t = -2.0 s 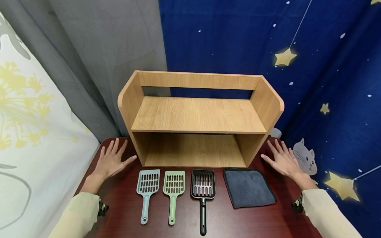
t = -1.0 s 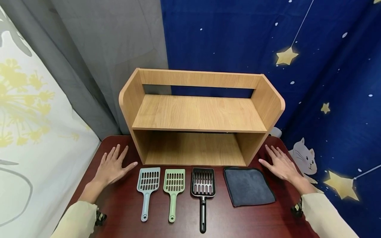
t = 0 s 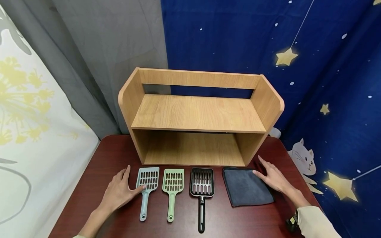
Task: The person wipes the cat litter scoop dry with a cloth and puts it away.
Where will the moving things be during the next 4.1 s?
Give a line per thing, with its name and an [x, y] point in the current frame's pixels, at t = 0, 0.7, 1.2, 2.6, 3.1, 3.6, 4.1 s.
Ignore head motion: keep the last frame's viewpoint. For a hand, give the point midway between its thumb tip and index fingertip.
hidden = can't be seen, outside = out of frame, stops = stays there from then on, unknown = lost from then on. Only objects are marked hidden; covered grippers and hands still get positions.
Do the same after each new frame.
light blue litter scoop: [147, 184] [147, 184] [147, 184] [146, 184] [149, 181] [160, 171] [177, 167]
dark gray cloth with pink lining: [247, 186] [247, 186] [249, 188] hidden [250, 183] [248, 176] [238, 169]
left hand: [132, 176] [137, 189] [138, 192] [132, 195] [136, 191] [146, 181] [162, 174]
right hand: [254, 164] [252, 167] [250, 173] unknown

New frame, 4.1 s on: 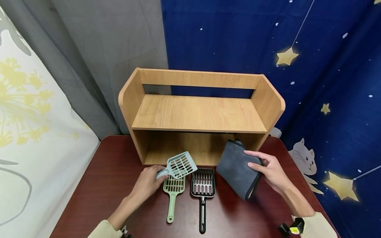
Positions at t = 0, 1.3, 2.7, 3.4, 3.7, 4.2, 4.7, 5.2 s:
light blue litter scoop: [178, 167] [200, 174] [204, 170] [202, 172] [205, 174] [214, 181] [208, 180] [212, 181]
dark gray cloth with pink lining: [239, 169] [219, 172] [226, 170] [233, 166] [233, 161] [220, 163] [222, 163] [215, 162]
left hand: [163, 175] [192, 177] [192, 173] [187, 175] [188, 176] [197, 180] [191, 180] [195, 181]
right hand: [244, 159] [206, 168] [217, 162] [231, 155] [233, 152] [218, 156] [221, 157] [213, 156]

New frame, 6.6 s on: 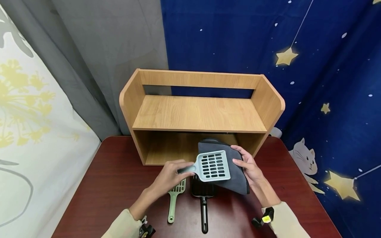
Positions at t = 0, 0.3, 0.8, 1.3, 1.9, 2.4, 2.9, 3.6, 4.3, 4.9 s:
light blue litter scoop: [208, 167] [214, 167] [205, 163] [214, 164] [199, 165] [192, 162] [196, 161] stops
dark gray cloth with pink lining: [229, 167] [218, 166] [230, 164] [218, 163] [235, 164] [239, 168] [220, 167] [224, 167] [212, 169] [228, 165]
left hand: [191, 171] [196, 170] [188, 166] [196, 167] [182, 167] [177, 168] [184, 167] [187, 167] [190, 166] [183, 167]
right hand: [229, 155] [225, 154] [235, 152] [224, 152] [240, 152] [240, 153] [211, 165] [219, 156] [200, 172] [229, 153]

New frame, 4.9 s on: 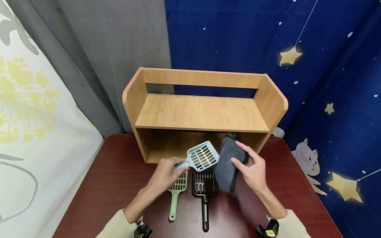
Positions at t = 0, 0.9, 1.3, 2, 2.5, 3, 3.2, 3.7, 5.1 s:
light blue litter scoop: [199, 158] [190, 134] [177, 111] [165, 101] stops
dark gray cloth with pink lining: [230, 164] [238, 171] [237, 174] [237, 175] [236, 175] [236, 175] [236, 173] [238, 173] [239, 178]
left hand: [184, 165] [173, 142] [162, 120] [155, 108] [160, 113] [161, 107] [161, 105] [173, 127] [167, 181]
right hand: [231, 152] [240, 158] [238, 160] [239, 162] [237, 162] [237, 162] [238, 162] [238, 162] [238, 168]

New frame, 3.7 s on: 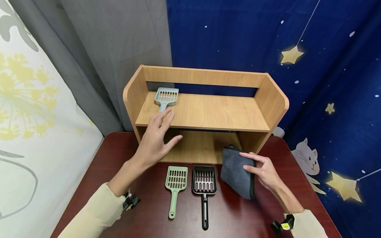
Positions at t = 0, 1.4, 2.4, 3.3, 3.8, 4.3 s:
light green litter scoop: [176, 184] [176, 184] [176, 182] [173, 179] [175, 173] [184, 169]
left hand: [174, 125] [167, 179] [167, 184] [162, 188] [162, 182] [170, 177]

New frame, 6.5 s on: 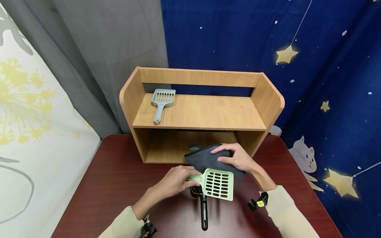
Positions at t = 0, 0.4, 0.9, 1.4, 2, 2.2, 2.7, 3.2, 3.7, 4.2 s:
light green litter scoop: [213, 182] [202, 177] [201, 170] [197, 173] [199, 172] [199, 171] [202, 169] [201, 166] [210, 164] [202, 165]
dark gray cloth with pink lining: [214, 161] [225, 162] [229, 168] [216, 171] [218, 170] [217, 169] [222, 167] [232, 162] [221, 165] [230, 163]
left hand: [197, 182] [187, 178] [187, 173] [193, 175] [195, 174] [196, 174] [191, 172] [186, 170] [194, 168] [188, 168]
right hand: [213, 157] [226, 156] [219, 159] [200, 167] [201, 166] [201, 166] [216, 159] [235, 149] [224, 151] [233, 150]

